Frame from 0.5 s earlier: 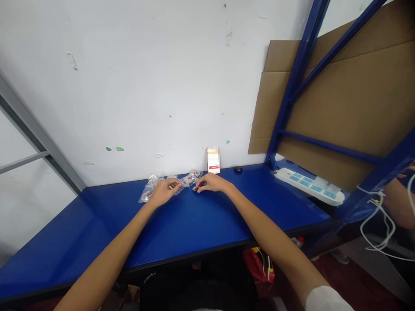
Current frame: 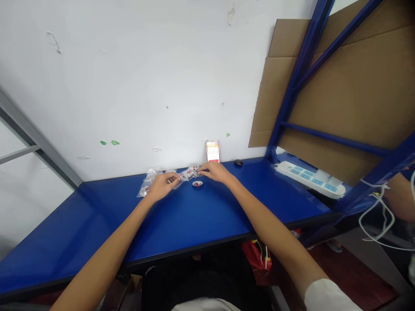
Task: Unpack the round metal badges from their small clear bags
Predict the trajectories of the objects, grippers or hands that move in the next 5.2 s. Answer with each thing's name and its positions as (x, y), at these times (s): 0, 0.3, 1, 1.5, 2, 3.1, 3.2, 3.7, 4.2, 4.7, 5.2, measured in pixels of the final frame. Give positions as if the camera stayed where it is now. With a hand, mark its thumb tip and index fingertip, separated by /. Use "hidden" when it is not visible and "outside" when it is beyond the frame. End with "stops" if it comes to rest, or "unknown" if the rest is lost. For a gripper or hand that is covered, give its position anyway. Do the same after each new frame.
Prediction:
small clear plastic bag: (176, 181) (175, 181) (174, 182) (172, 182) (171, 181) (132, 176) (139, 177) hidden hidden hidden hidden
left hand: (181, 179)/(181, 182) (181, 178)/(181, 181) (176, 177)/(177, 179) (172, 175)/(174, 176) (175, 186)/(177, 177) (134, 176)/(136, 174) (137, 181)/(139, 178) (148, 174)/(146, 168) (152, 171)/(153, 172) (151, 168)/(153, 169) (150, 166)/(153, 171)
right hand: (199, 174)/(197, 175) (204, 173)/(204, 175) (200, 172)/(199, 174) (196, 180)/(192, 181) (199, 189)/(195, 185) stops

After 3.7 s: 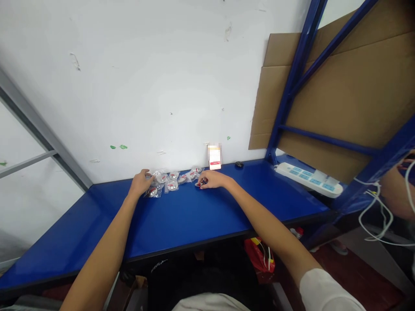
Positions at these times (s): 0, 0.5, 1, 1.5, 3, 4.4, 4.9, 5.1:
round red metal badge with shiny back: (171, 187) (171, 187) (171, 187) (171, 187) (190, 179) (169, 173) (173, 174) (175, 174)
small clear plastic bag: (171, 187) (171, 187) (171, 187) (171, 187) (189, 178) (183, 182) stops
left hand: (154, 176)/(151, 171) (157, 173)/(158, 174) (157, 170)/(158, 171) (156, 168)/(159, 173) (183, 176)/(187, 176) (170, 172)/(169, 170) (175, 174)/(174, 170) (177, 174)/(176, 170)
right hand: (202, 189)/(198, 186) (202, 189)/(199, 186) (202, 189)/(198, 186) (201, 189)/(198, 186) (195, 170)/(194, 171) (190, 182)/(189, 177) (193, 183)/(190, 180) (194, 177)/(191, 174)

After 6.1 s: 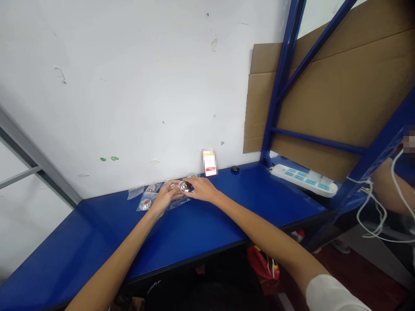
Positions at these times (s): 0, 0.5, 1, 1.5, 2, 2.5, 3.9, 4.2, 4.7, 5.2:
small clear plastic bag: (178, 201) (178, 201) (178, 201) (178, 201) (178, 201) (178, 201) (135, 188) (134, 191) stops
left hand: (182, 186)/(182, 184) (184, 187)/(183, 183) (181, 186)/(183, 183) (181, 186)/(181, 185) (181, 185)/(180, 186) (167, 183)/(165, 187) (127, 185)/(127, 184) (126, 187)/(120, 188) (173, 182)/(174, 181) (183, 187)/(184, 185)

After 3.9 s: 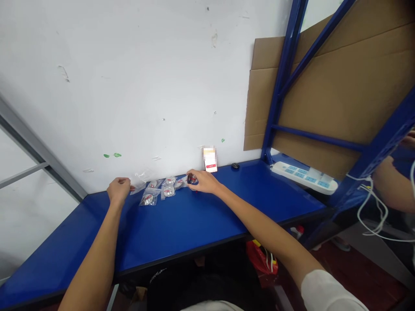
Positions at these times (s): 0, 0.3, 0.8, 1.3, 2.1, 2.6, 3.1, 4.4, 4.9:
round red metal badge with shiny back: (191, 178) (191, 178) (190, 177) (186, 181) stops
left hand: (130, 181)/(130, 180) (130, 183)/(123, 184) (174, 178)/(175, 177) (184, 183)/(184, 181) (183, 182)/(182, 184) (183, 182)/(182, 184) (182, 183)/(181, 184) (182, 183)/(182, 184) (182, 183)/(184, 181)

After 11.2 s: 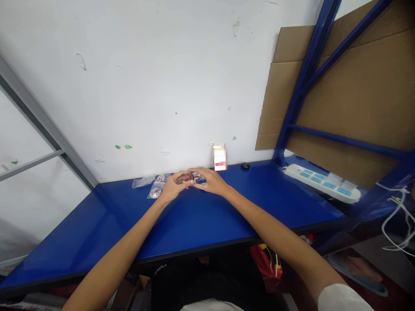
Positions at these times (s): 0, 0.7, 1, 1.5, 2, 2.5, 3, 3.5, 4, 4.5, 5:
round red metal badge with shiny back: (193, 176) (193, 177) (192, 177) (192, 177) (191, 176) (192, 177) (192, 179) (192, 179) (192, 180) (185, 179) (191, 186)
left hand: (194, 182)/(192, 174) (193, 183)/(193, 174) (193, 183)/(193, 175) (193, 183)/(192, 175) (193, 182)/(191, 175) (193, 183)/(192, 176) (193, 184)/(193, 177) (193, 185)/(192, 178) (193, 185)/(193, 178) (194, 183)/(192, 176) (197, 190)/(196, 182)
right hand: (193, 184)/(188, 169) (193, 185)/(188, 170) (193, 185)/(188, 170) (193, 185)/(187, 170) (192, 185)/(187, 169) (193, 186)/(187, 171) (193, 187)/(187, 172) (193, 187)/(188, 173) (193, 187)/(188, 173) (198, 181)/(192, 170) (203, 185)/(199, 180)

